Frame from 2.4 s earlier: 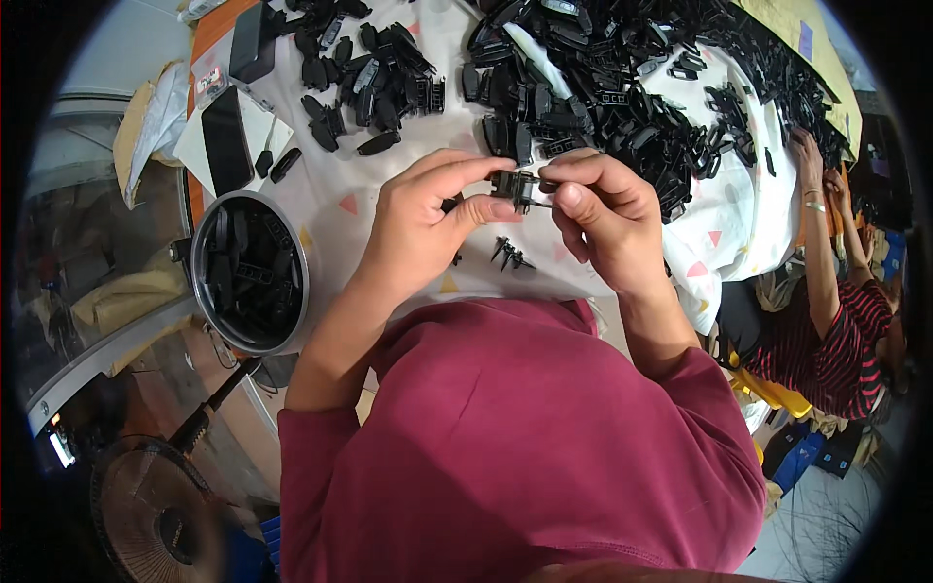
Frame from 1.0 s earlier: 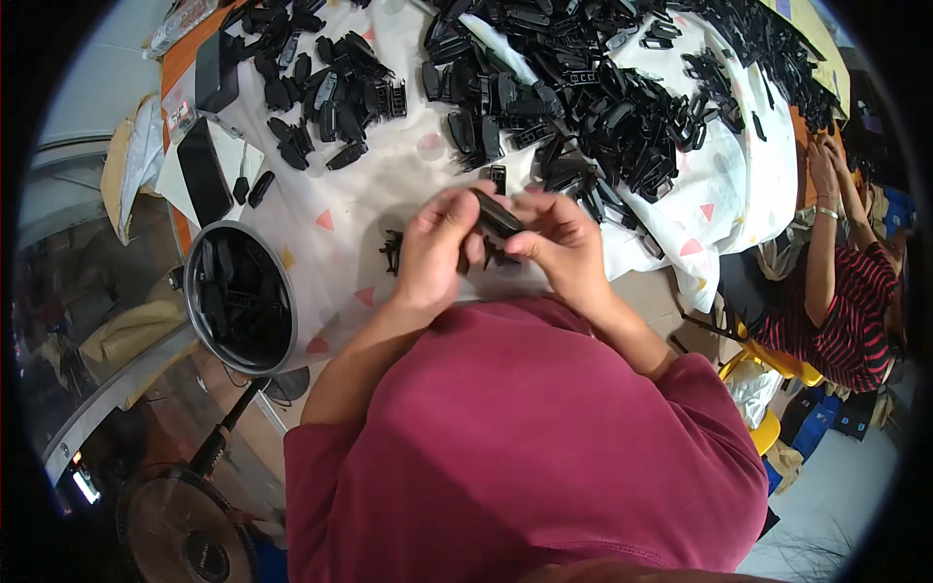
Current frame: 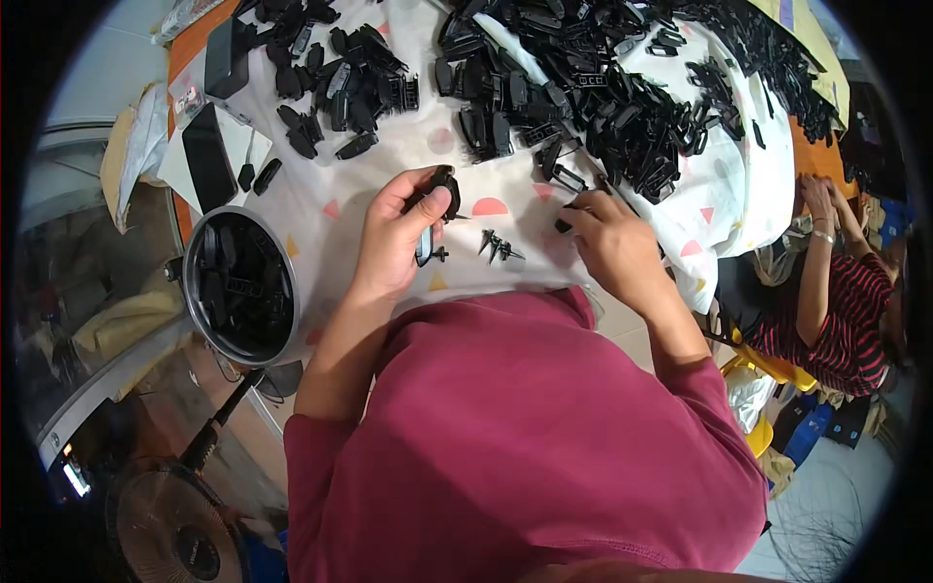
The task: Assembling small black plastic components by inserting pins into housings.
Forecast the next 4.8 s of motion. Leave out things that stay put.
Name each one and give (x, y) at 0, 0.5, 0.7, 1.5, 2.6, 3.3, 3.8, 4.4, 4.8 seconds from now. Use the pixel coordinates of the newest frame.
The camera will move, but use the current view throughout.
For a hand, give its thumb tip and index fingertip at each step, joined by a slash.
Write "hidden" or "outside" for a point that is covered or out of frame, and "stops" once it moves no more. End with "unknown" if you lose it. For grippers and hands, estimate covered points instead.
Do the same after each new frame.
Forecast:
black plastic housing: (424, 245) (424, 216) (433, 214) hidden (245, 286) hidden hidden hidden hidden
black plastic housing: (443, 192) (463, 200) (474, 195) hidden (260, 250) hidden hidden hidden hidden
black plastic clip frame: (566, 223) (528, 200) (508, 202) hidden hidden hidden hidden hidden hidden
black plastic housing: (356, 146) (356, 146) (356, 146) (356, 146) (356, 146) (410, 166) (469, 197) (473, 196) (499, 206)
black plastic clip frame: hidden hidden hidden hidden hidden (541, 208) (505, 200) (502, 205) hidden
left hand: (444, 190)/(449, 173) (468, 213)/(466, 189) (484, 213)/(482, 182) (495, 213)/(496, 187) (279, 269)/(258, 251) (409, 185)/(394, 161) (468, 213)/(463, 176) (477, 216)/(474, 178) (472, 202)/(485, 182)
right hand: (589, 226)/(576, 212) (534, 219)/(524, 188) (516, 217)/(503, 185) (503, 258)/(471, 241) (512, 220)/(514, 172) (554, 212)/(551, 190) (512, 189)/(508, 199) (502, 200)/(500, 207) (502, 229)/(504, 214)

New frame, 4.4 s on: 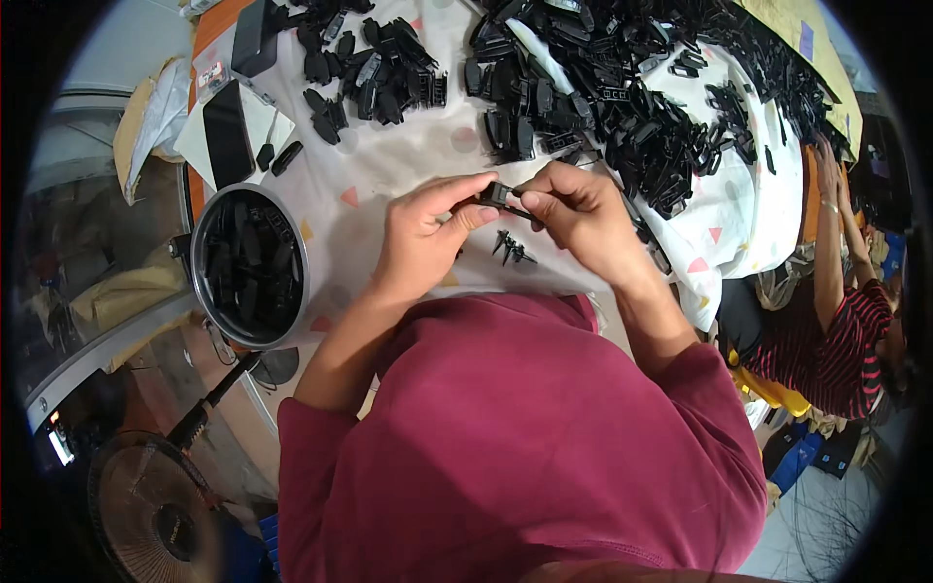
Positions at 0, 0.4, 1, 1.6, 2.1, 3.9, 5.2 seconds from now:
black plastic housing: (494, 194) (518, 207) (501, 143) (477, 190) (482, 213) (459, 192) (463, 193)
black plastic housing: hidden hidden (532, 139) (527, 181) (521, 191) (513, 177) (523, 183)
black plastic clip frame: hidden (588, 184) (589, 171) (551, 171) (554, 196) (553, 187) hidden
left hand: (495, 214)/(496, 177) (492, 200)/(505, 182) (532, 157)/(515, 147) (527, 202)/(520, 166) (524, 207)/(520, 171) (508, 190)/(504, 159) (509, 187)/(507, 160)
right hand: (521, 201)/(518, 208) (519, 229)/(521, 216) (594, 174)/(599, 143) (573, 166)/(565, 160) (567, 185)/(560, 186) (579, 177)/(563, 169) (541, 198)/(539, 186)

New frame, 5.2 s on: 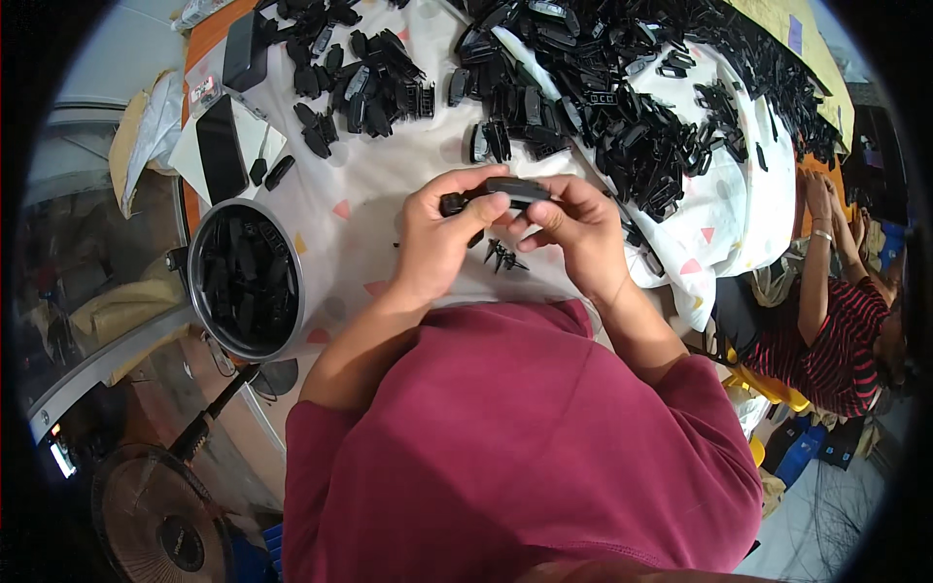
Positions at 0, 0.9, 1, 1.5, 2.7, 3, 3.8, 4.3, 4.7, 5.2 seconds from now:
black plastic housing: (477, 143) (477, 143) (477, 143) (496, 176) (500, 183) (481, 200) (410, 206) (378, 210) (418, 194) (464, 206)
black plastic clip frame: hidden (534, 190) (542, 194) (523, 166) (537, 189) (511, 201) hidden hidden hidden hidden
black plastic housing: hidden hidden hidden (291, 183) (291, 183) (291, 183) (362, 175) (407, 173) (433, 176) (507, 165)
black plastic clip frame: hidden hidden hidden hidden hidden hidden hidden hidden (582, 225) (564, 193)
left hand: (499, 195)/(497, 169) (464, 162)/(448, 157) (471, 155)/(455, 154) (492, 198)/(496, 164) (506, 209)/(495, 171) (489, 216)/(480, 180) (293, 167)/(288, 164) (391, 170)/(409, 145) (438, 143)/(447, 136) (499, 173)/(502, 144)
right hand: (531, 206)/(530, 193) (532, 190)/(531, 170) (540, 195)/(539, 176) (528, 185)/(522, 151) (540, 209)/(535, 170) (532, 214)/(515, 187) (563, 215)/(566, 186) (593, 240)/(599, 214) (597, 233)/(591, 203) (584, 192)/(568, 170)

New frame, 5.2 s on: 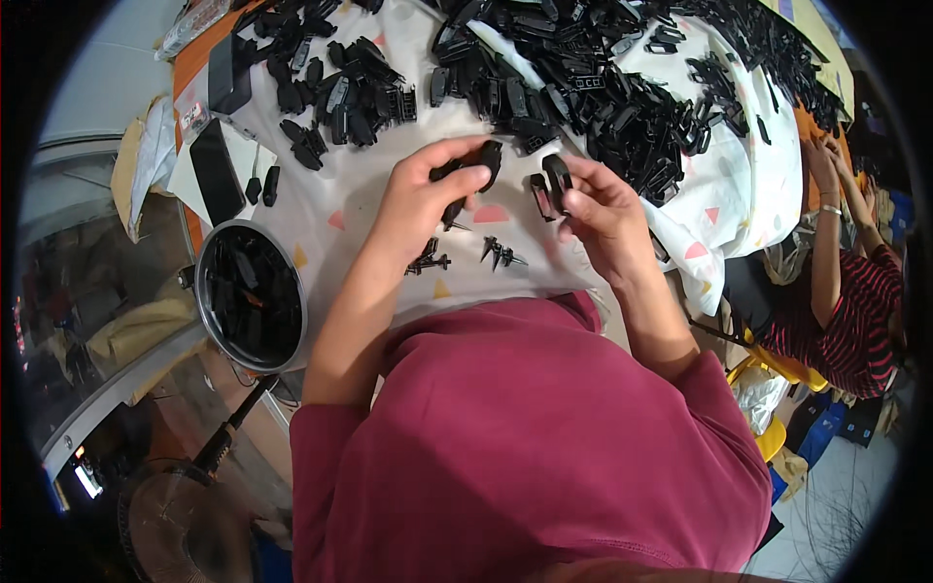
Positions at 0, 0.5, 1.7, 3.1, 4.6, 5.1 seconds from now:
black plastic housing: (452, 208) (438, 200) (399, 302) hidden hidden hidden
black plastic housing: (488, 163) (479, 182) (393, 260) hidden hidden hidden
black plastic clip frame: (554, 185) (509, 163) hidden hidden hidden hidden
black plastic housing: hidden hidden hidden (464, 172) (475, 187) (483, 209)
black plastic clip frame: hidden hidden hidden (513, 166) (506, 196) hidden
left hand: (484, 172)/(486, 141) (484, 202)/(473, 166) (394, 262)/(417, 236) (454, 187)/(465, 142) (476, 208)/(466, 165) (459, 201)/(470, 182)
right hand: (574, 183)/(556, 161) (529, 155)/(515, 118) (444, 260)/(441, 248) (524, 169)/(519, 123) (490, 205)/(499, 183) (498, 234)/(493, 211)

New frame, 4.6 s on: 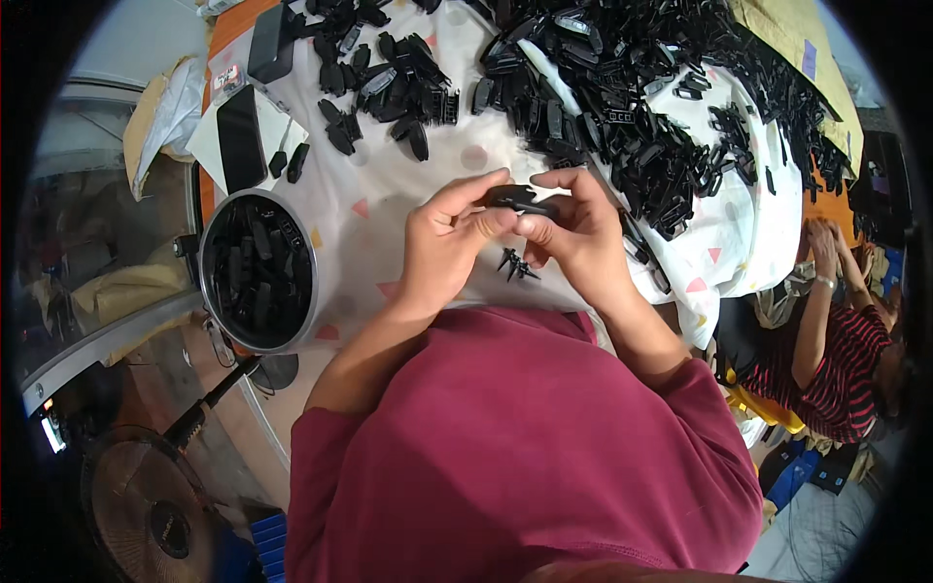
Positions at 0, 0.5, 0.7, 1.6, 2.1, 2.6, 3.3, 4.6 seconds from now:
black plastic housing: (512, 197) (514, 220) hidden hidden hidden hidden hidden hidden
black plastic housing: (417, 141) (417, 141) (423, 139) (507, 180) (507, 158) (505, 171) hidden (429, 180)
black plastic clip frame: hidden hidden hidden (529, 185) (536, 163) hidden hidden hidden
left hand: (511, 217)/(506, 175) (495, 208)/(505, 192) (431, 140)/(422, 136) (493, 166)/(500, 152) (497, 171)/(496, 138) (502, 179)/(507, 151) (474, 101)/(461, 94) (478, 178)/(470, 148)
right hand: (524, 216)/(532, 197) (523, 246)/(520, 223) (556, 201)/(562, 175) (530, 184)/(517, 137) (537, 180)/(537, 134) (524, 200)/(525, 167) (525, 197)/(520, 177) (511, 187)/(515, 148)

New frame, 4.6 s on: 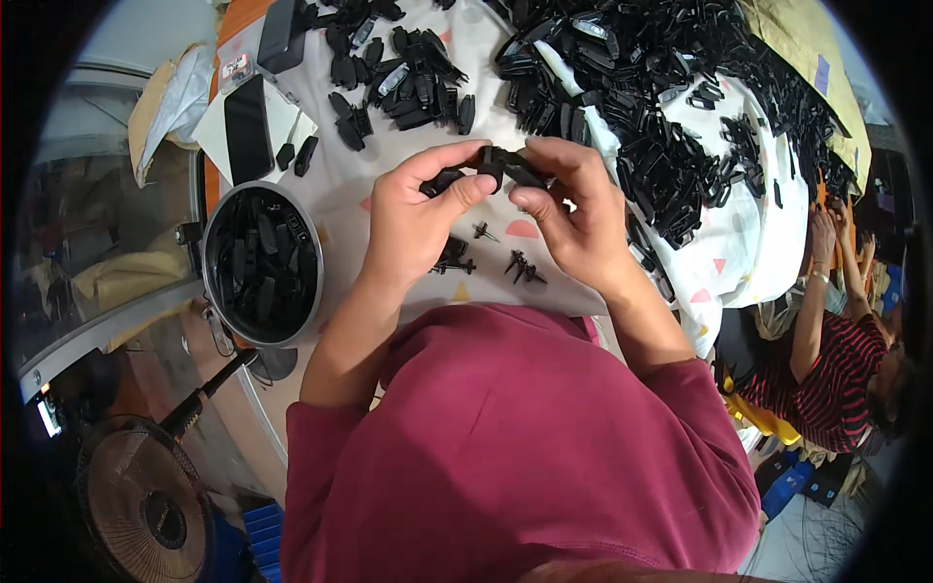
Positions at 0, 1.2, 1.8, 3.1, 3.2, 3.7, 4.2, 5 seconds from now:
black plastic housing: (496, 165) (245, 262) hidden hidden hidden hidden hidden hidden
black plastic housing: hidden hidden (371, 141) (537, 210) (542, 209) (551, 188) hidden hidden
black plastic housing: (466, 112) (466, 112) (466, 112) (466, 112) (466, 112) (466, 112) (478, 140) (503, 188)
black plastic clip frame: hidden hidden hidden hidden hidden hidden (591, 232) (581, 168)
left hand: (490, 181)/(482, 150) (255, 265)/(236, 252) (381, 159)/(356, 135) (518, 205)/(526, 187) (524, 197)/(534, 185) (531, 149)/(534, 148) (477, 155)/(466, 141) (526, 214)/(510, 173)
right hand: (522, 191)/(528, 152) (494, 234)/(493, 190) (568, 230)/(568, 208) (533, 222)/(538, 203) (538, 222)/(544, 201) (573, 215)/(572, 198) (586, 242)/(585, 222) (581, 181)/(596, 150)

